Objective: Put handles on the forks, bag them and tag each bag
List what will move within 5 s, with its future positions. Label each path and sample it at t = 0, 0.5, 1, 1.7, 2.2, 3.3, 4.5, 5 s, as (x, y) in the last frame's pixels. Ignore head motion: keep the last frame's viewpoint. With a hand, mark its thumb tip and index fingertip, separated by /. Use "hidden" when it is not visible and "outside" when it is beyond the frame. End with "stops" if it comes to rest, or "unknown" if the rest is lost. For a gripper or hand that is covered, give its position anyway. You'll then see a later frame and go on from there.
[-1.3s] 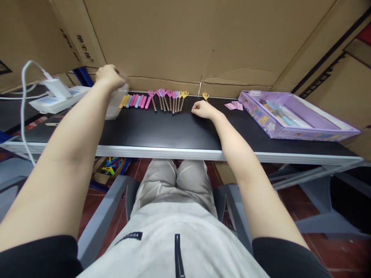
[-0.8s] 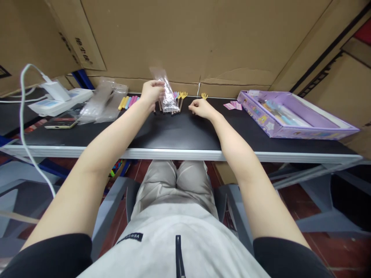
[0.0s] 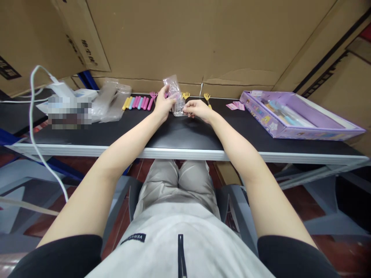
clear plastic bag: (175, 95) (166, 96) (168, 100) (169, 101) (172, 101) (171, 101) hidden (168, 101)
left hand: (178, 98)/(171, 81) (160, 93)/(152, 77) (151, 96)/(143, 83) (149, 97)/(148, 89) (149, 98)/(150, 93) (146, 98)/(147, 92) unknown
right hand: (180, 112)/(185, 110) (189, 112)/(190, 111) (194, 110)/(194, 107) (199, 110)/(199, 106) (203, 108)/(202, 106) (212, 108)/(213, 101) (213, 112)/(215, 106) (213, 111)/(215, 107)

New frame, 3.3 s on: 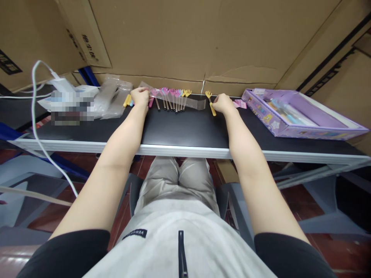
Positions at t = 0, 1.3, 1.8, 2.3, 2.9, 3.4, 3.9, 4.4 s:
clear plastic bag: (173, 99) hidden (170, 98) (167, 98) (167, 98) (166, 99) (167, 100) (162, 101)
yellow fork with yellow handle: (211, 104) (211, 104) (211, 104) (212, 99) (212, 92) (208, 95) (208, 96) (203, 97)

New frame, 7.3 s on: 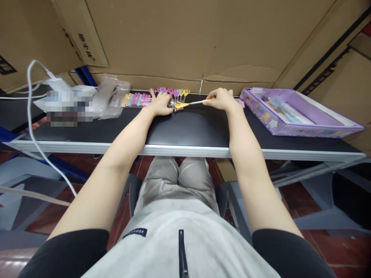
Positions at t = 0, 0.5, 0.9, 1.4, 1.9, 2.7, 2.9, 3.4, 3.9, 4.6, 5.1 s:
yellow fork with yellow handle: (198, 102) (195, 101) (193, 101) (192, 101) (192, 101) (196, 99) (194, 100) (191, 100) (185, 103) (182, 102) (178, 102)
right hand: (200, 102)/(205, 103) (197, 101)/(202, 102) (194, 102)/(198, 102) (194, 103)/(199, 105) (196, 102)/(200, 103) (199, 99)/(202, 99) (197, 99)/(201, 100) (197, 101)/(199, 101) (192, 104)/(193, 103) (196, 105)/(199, 103) (195, 106)/(198, 105)

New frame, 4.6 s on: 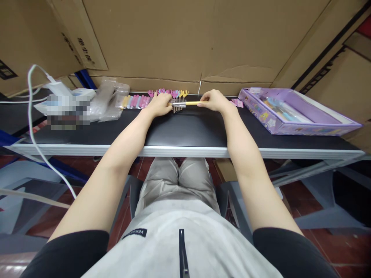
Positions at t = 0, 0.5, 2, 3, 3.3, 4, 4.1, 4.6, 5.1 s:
clear plastic bag: (151, 102) (151, 102) (159, 96) (162, 99) (163, 99) (164, 100) (164, 100) (164, 100) (173, 104)
yellow fork with yellow handle: (180, 103) (177, 103) (172, 98) (169, 99) (168, 99) (168, 100) (168, 100) (167, 100) (175, 104)
left hand: (169, 106)/(172, 103) (170, 106)/(173, 104) (164, 103)/(167, 87) (166, 102)/(173, 96) (166, 103)/(172, 98) (166, 103)/(172, 100) (166, 103)/(173, 100) (167, 103)/(174, 103) (175, 105)/(181, 106)
right hand: (195, 106)/(198, 104) (193, 106)/(197, 105) (191, 103)/(194, 105) (189, 105)/(195, 107) (189, 108)/(192, 106) (186, 110)/(193, 108) (186, 110)/(193, 109) (188, 106)/(195, 107) (179, 107)/(187, 111)

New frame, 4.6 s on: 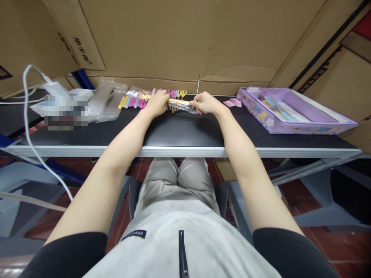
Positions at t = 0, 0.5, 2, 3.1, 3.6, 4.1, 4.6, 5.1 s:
clear plastic bag: (163, 100) (172, 104) (203, 87) (203, 91) (195, 94) (187, 95) (173, 99) (164, 101)
yellow fork with yellow handle: (165, 100) (173, 104) (201, 88) (198, 93) (189, 94) (180, 96) (168, 100) (161, 103)
left hand: (166, 103)/(173, 103) (174, 105)/(180, 106) (182, 98)/(182, 87) (175, 102)/(178, 101) (168, 100)/(171, 96) (164, 96)/(170, 89) (174, 102)/(179, 97) (165, 104)/(171, 102)
right hand: (187, 106)/(193, 107) (177, 107)/(186, 110) (182, 95)/(186, 95) (196, 82)/(196, 91) (206, 85)/(206, 87) (197, 96)/(198, 93) (187, 95)/(190, 94) (195, 100)/(197, 99)

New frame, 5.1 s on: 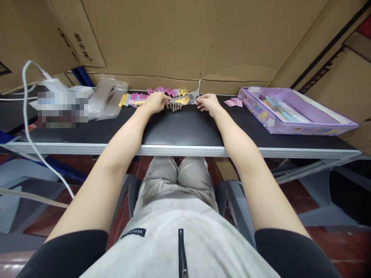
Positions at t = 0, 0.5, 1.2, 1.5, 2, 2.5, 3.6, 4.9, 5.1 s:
clear plastic bag: (165, 100) (163, 101) (163, 103) (163, 104) (163, 104) (163, 105) (163, 106) (162, 108) (162, 109)
pink tag: (229, 103) (229, 103) (229, 103) (226, 104) (221, 106) (219, 102) (200, 95) (202, 97) (203, 98)
right hand: (196, 99)/(197, 98) (196, 103)/(197, 101) (230, 106)/(231, 100) (226, 105)/(231, 101) (216, 106)/(223, 104) (217, 105)/(218, 102) (195, 94)/(197, 94) (197, 99)/(199, 97) (200, 100)/(199, 98)

